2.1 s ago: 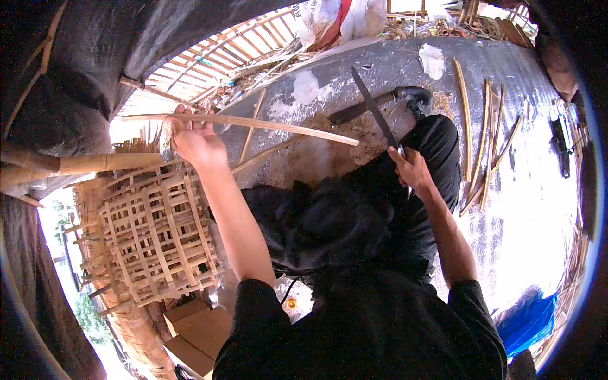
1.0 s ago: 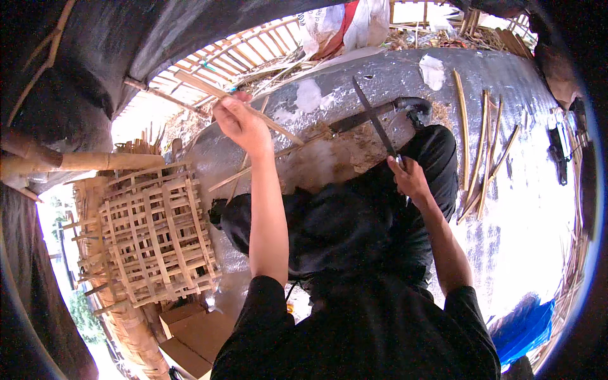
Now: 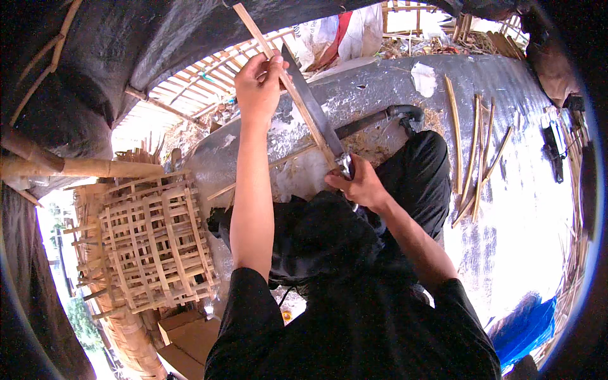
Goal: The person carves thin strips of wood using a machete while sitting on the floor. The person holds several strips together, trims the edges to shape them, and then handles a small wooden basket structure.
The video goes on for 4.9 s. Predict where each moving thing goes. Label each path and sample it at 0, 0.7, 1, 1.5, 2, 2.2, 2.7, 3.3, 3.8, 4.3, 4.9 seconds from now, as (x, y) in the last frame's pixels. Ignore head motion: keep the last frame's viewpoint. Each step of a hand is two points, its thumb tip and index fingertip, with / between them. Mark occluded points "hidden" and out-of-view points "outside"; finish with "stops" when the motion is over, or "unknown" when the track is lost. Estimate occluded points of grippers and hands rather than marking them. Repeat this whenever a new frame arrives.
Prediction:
thin bamboo strip: (293, 91) (295, 90) (314, 146) (295, 159) (294, 146) (297, 141) (311, 129) (301, 132) (296, 132) (301, 128) (303, 124)
machete with a shiny metal handle: (318, 116) (331, 94) (334, 140) (335, 142) (297, 170) (299, 166) (265, 144) (298, 155) (305, 149) (315, 143) (303, 130)
left hand: (278, 57)/(279, 55) (222, 90)/(227, 74) (291, 247)/(300, 205) (258, 230)/(282, 211) (209, 179)/(239, 195) (210, 170)/(241, 189) (226, 168)/(257, 191) (214, 164)/(245, 184) (208, 160)/(234, 183) (218, 159)/(247, 181) (230, 151)/(248, 177)
right hand: (328, 177)/(338, 171) (307, 154)/(319, 148) (311, 163)/(312, 166) (331, 162)/(326, 175) (310, 193)/(322, 195) (319, 177)/(327, 189) (316, 175)/(322, 183) (321, 171)/(327, 183) (319, 171)/(327, 180) (331, 160)/(332, 168) (327, 159)/(338, 169)

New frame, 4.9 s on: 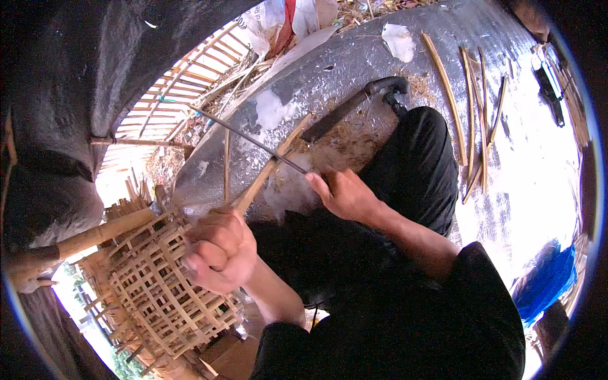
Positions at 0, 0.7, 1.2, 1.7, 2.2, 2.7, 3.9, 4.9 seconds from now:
thin bamboo strip: (262, 175) (272, 161) (264, 162) (260, 164) (258, 167) (252, 160) (238, 151) (265, 158)
machete with a shiny metal handle: (271, 152) (313, 127) (287, 144) (321, 139) (267, 171) (233, 179) (323, 138) (223, 150)
left hand: (186, 258)/(221, 262) (189, 251)/(218, 255) (189, 257)/(211, 260) (178, 243)/(205, 249) (150, 234)/(190, 243) (144, 231)/(172, 239) (135, 199)/(144, 204) (158, 212)/(204, 230)
right hand: (309, 181)/(324, 184) (331, 159)/(341, 174) (330, 162)/(341, 181) (338, 161)/(352, 187) (294, 193)/(306, 196) (289, 201)/(304, 204) (334, 162)/(343, 182) (293, 185)/(303, 195)

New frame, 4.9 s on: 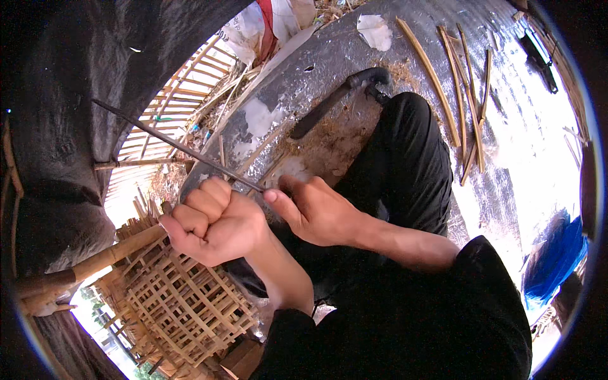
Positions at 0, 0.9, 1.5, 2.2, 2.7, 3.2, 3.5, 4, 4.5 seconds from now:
thin bamboo strip: (245, 166) (225, 170) (218, 172) (224, 164) (217, 168) (222, 162) (221, 160) (224, 176) (232, 166)
machete with a shiny metal handle: (211, 163) (240, 153) (257, 161) (288, 134) (272, 137) (306, 130) (312, 132) (239, 170) (282, 129)
left hand: (157, 222)/(198, 235) (138, 228)/(169, 240) (137, 230)/(159, 241) (134, 221)/(157, 233) (135, 222)/(156, 232) (142, 217)/(141, 218) (136, 214)/(148, 220) (145, 222)/(179, 233) (145, 217)/(178, 226)
right hand: (276, 187)/(290, 196) (286, 167)/(299, 181) (290, 168)/(302, 177) (301, 156)/(314, 170) (304, 153)/(322, 172) (317, 145)/(328, 166) (321, 148)/(328, 168) (267, 182)/(279, 189) (300, 163)/(309, 172)

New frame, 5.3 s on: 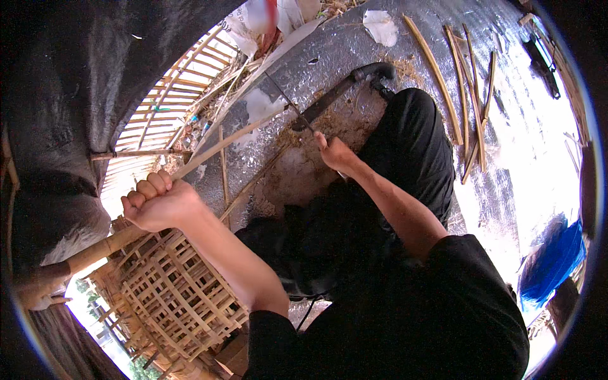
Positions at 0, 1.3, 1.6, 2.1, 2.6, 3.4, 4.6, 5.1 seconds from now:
thin bamboo strip: (217, 147) (225, 147) (226, 149) (225, 158) (227, 161) (224, 165) (227, 160) (216, 158)
machete with a shiny metal handle: (299, 114) (185, 152) (203, 161) (191, 185) (191, 185) (187, 182) (274, 129) (266, 135)
left hand: (122, 198)/(145, 208) (117, 210)/(156, 213) (124, 203)/(156, 213) (134, 222)/(159, 227) (138, 224)/(165, 230) (136, 222)/(165, 228) (136, 220)/(159, 225) (124, 218)/(146, 227)
right hand: (313, 135)/(327, 160) (241, 184)/(256, 189) (252, 190)/(266, 187) (246, 209)/(261, 194) (247, 212)/(264, 192) (247, 205)/(267, 198) (294, 155)/(302, 162) (290, 150)/(304, 167)

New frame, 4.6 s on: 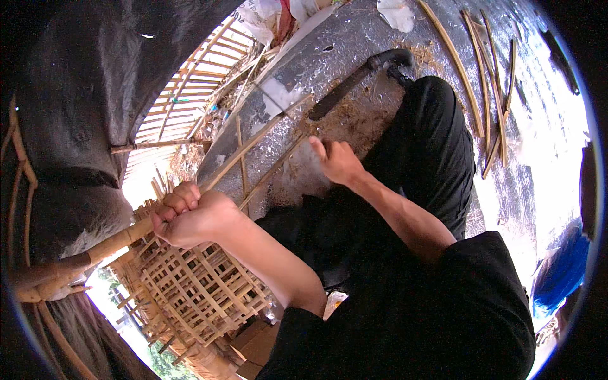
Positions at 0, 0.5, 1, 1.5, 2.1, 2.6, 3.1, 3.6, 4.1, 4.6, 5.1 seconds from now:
thin bamboo strip: (239, 153) (229, 150) (233, 144) (230, 144) (222, 145) (226, 133) (234, 133) (227, 139) (218, 150) (226, 150) (227, 143)
machete with a shiny metal handle: (290, 118) (283, 124) (310, 106) (311, 118) (291, 126) (287, 108) (296, 110) (280, 120) (268, 127) (235, 143) (245, 147)
left hand: (150, 214)/(172, 219) (139, 212)/(160, 220) (143, 199)/(155, 205) (141, 200)/(148, 204) (135, 197)/(140, 199) (116, 182)/(161, 192) (131, 187)/(160, 205) (131, 200)/(155, 213) (132, 207)/(153, 219) (141, 209)/(158, 215) (136, 202)/(160, 213)
right hand: (311, 144)/(320, 151) (307, 139)/(322, 156) (327, 133)/(340, 154) (322, 142)/(332, 159) (319, 143)/(330, 162) (306, 128)/(316, 159) (309, 138)/(322, 155) (306, 140)/(320, 155) (306, 147)/(321, 162) (281, 167)/(292, 171) (283, 166)/(291, 170)

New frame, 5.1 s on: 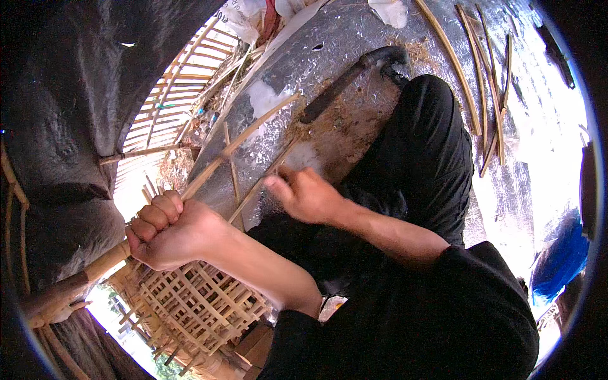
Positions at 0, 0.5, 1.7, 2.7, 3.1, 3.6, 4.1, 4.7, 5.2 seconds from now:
thin bamboo strip: (218, 161) (212, 165) (209, 154) (205, 146) (221, 166) (218, 158) (218, 150) (217, 155) (194, 162)
machete with a shiny metal handle: (236, 160) (255, 149) (262, 131) (288, 114) (233, 163) (262, 141) (284, 125) (307, 111) (303, 111)
left hand: (127, 231)/(153, 241) (130, 232)/(155, 242) (124, 219)/(139, 227) (97, 196)/(127, 205) (123, 223)/(149, 226) (121, 212)/(141, 218) (117, 203)/(138, 210) (125, 204)/(137, 208) (98, 195)/(129, 203)
right hand: (277, 177)/(285, 180) (286, 161)/(300, 170) (281, 155)/(300, 174) (309, 140)/(317, 162) (274, 179)/(288, 181) (285, 158)/(293, 158) (303, 145)/(311, 156) (320, 134)/(327, 149) (320, 131)/(330, 150)

